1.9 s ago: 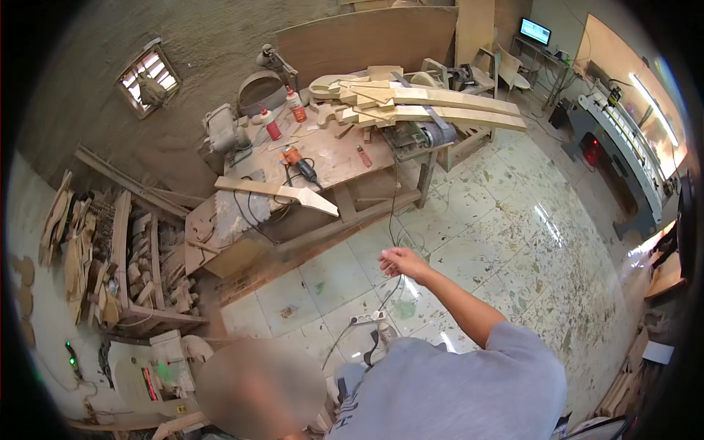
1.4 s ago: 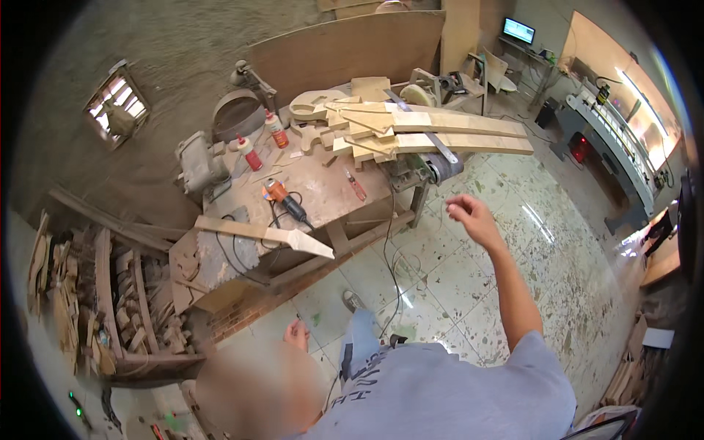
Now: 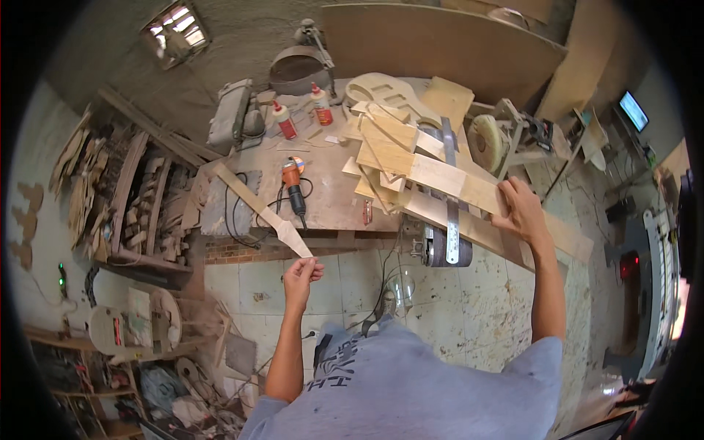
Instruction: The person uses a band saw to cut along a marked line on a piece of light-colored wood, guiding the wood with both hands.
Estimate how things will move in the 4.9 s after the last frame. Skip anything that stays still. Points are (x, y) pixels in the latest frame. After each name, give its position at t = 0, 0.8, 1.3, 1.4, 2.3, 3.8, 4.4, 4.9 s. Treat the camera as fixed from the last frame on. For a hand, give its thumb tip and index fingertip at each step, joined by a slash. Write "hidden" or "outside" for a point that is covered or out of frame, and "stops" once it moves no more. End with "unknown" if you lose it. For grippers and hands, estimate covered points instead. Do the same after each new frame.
light wooden guitar neck blank with marked headstock: (440, 177) (284, 334) (254, 362) (252, 366) (239, 371) (248, 374) (254, 372) (260, 370)
left hand: (311, 259)/(317, 259) (188, 338)/(192, 321) (169, 379)/(177, 368) (169, 384)/(177, 373) (166, 391)/(180, 379) (183, 394)/(172, 378) (189, 373)/(182, 360) (196, 369)/(191, 355)
right hand: (494, 217)/(504, 191) (339, 370)/(338, 351) (298, 386)/(285, 363) (294, 390)/(281, 367) (281, 403)/(277, 379) (288, 390)/(277, 372) (292, 399)/(271, 384) (300, 400)/(274, 387)

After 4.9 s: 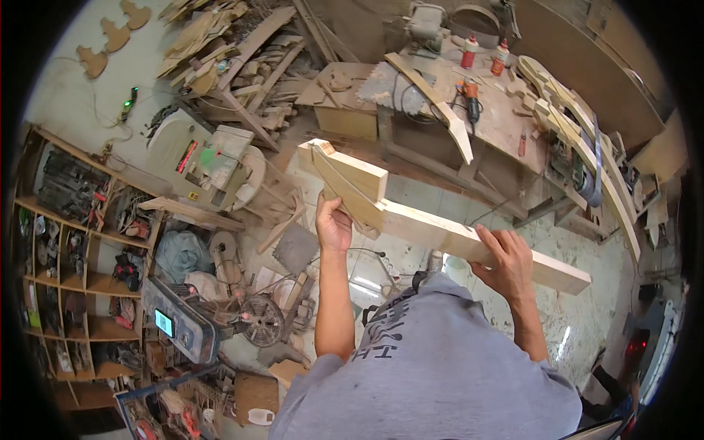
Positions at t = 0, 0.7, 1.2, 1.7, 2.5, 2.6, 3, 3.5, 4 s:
light wooden guitar neck blank with marked headstock: (418, 227) (404, 237) (409, 238) (418, 246) (452, 210) (452, 210) (450, 207) (414, 193) (321, 201)
left hand: (335, 198)/(334, 181) (330, 229)/(307, 203) (338, 228)/(314, 202) (346, 223)/(321, 200) (400, 187)/(399, 174) (397, 174)/(393, 166) (407, 173)/(397, 163) (363, 174)/(328, 157) (272, 201)/(253, 195)
right hand: (478, 261)/(480, 226) (445, 253)/(453, 230) (445, 260)/(450, 234) (439, 270)/(444, 241) (464, 259)/(469, 233) (466, 257)/(469, 231) (474, 251)/(474, 227) (452, 235)/(450, 207) (374, 227)/(370, 198)

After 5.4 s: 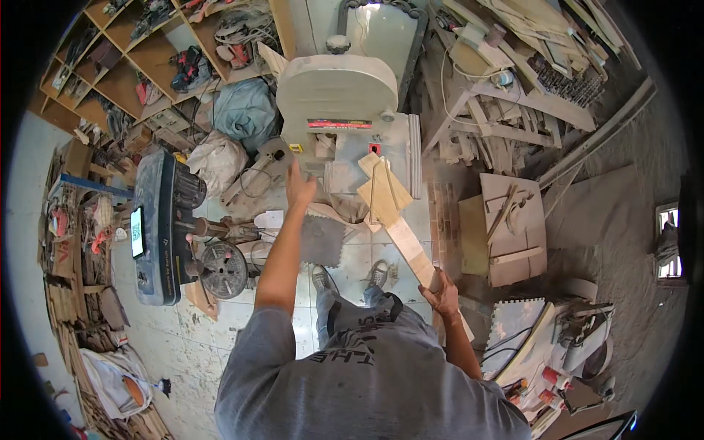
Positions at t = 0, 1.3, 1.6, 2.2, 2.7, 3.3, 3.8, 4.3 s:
light wooden guitar neck blank with marked headstock: (403, 235) (407, 239) (411, 240) (412, 231) (413, 229) stops
left hand: (313, 176)/(293, 155) (311, 170)/(289, 149) (317, 169)/(295, 154) (368, 195)/(361, 186) stops
right hand: (420, 288)/(436, 266) (426, 283)/(438, 261) (428, 284)/(441, 261) (432, 276)/(445, 259) (432, 273)/(444, 254) stops

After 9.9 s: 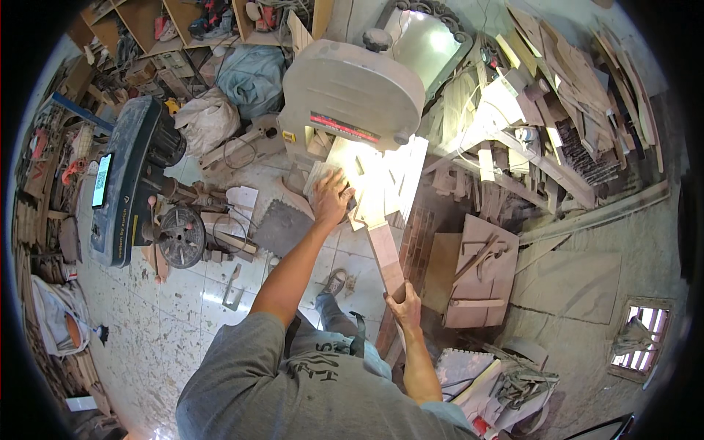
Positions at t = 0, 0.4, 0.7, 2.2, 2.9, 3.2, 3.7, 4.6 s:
light wooden guitar neck blank with marked headstock: (383, 243) (383, 242) (383, 241) (383, 236) (383, 233) (384, 233) stops
left hand: (354, 191)/(347, 180) (355, 190)/(347, 179) (355, 189)/(347, 178) (356, 184)/(346, 173) (356, 179)/(347, 171) (357, 185)/(349, 171) stops

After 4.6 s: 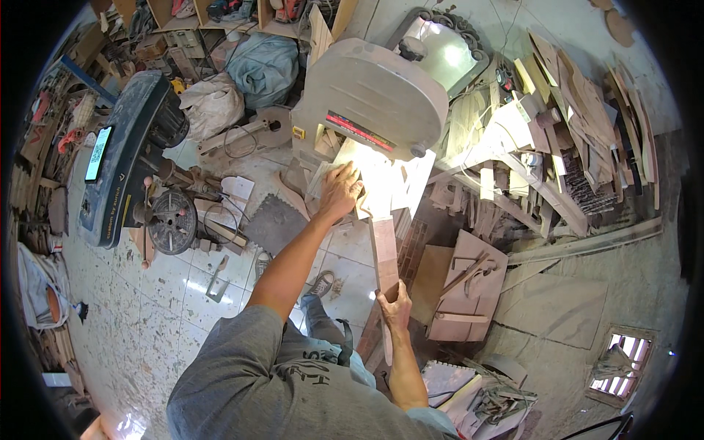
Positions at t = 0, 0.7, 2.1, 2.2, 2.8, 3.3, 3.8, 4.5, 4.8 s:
light wooden guitar neck blank with marked headstock: (384, 236) (387, 233) (385, 230) (386, 230) (386, 228) (389, 226) (390, 224) stops
right hand: (378, 292)/(399, 280) (381, 289)/(403, 277) (380, 286)/(401, 275) (380, 286)/(401, 274) (379, 284)/(398, 275) (384, 285)/(405, 272) (386, 283)/(408, 269) stops

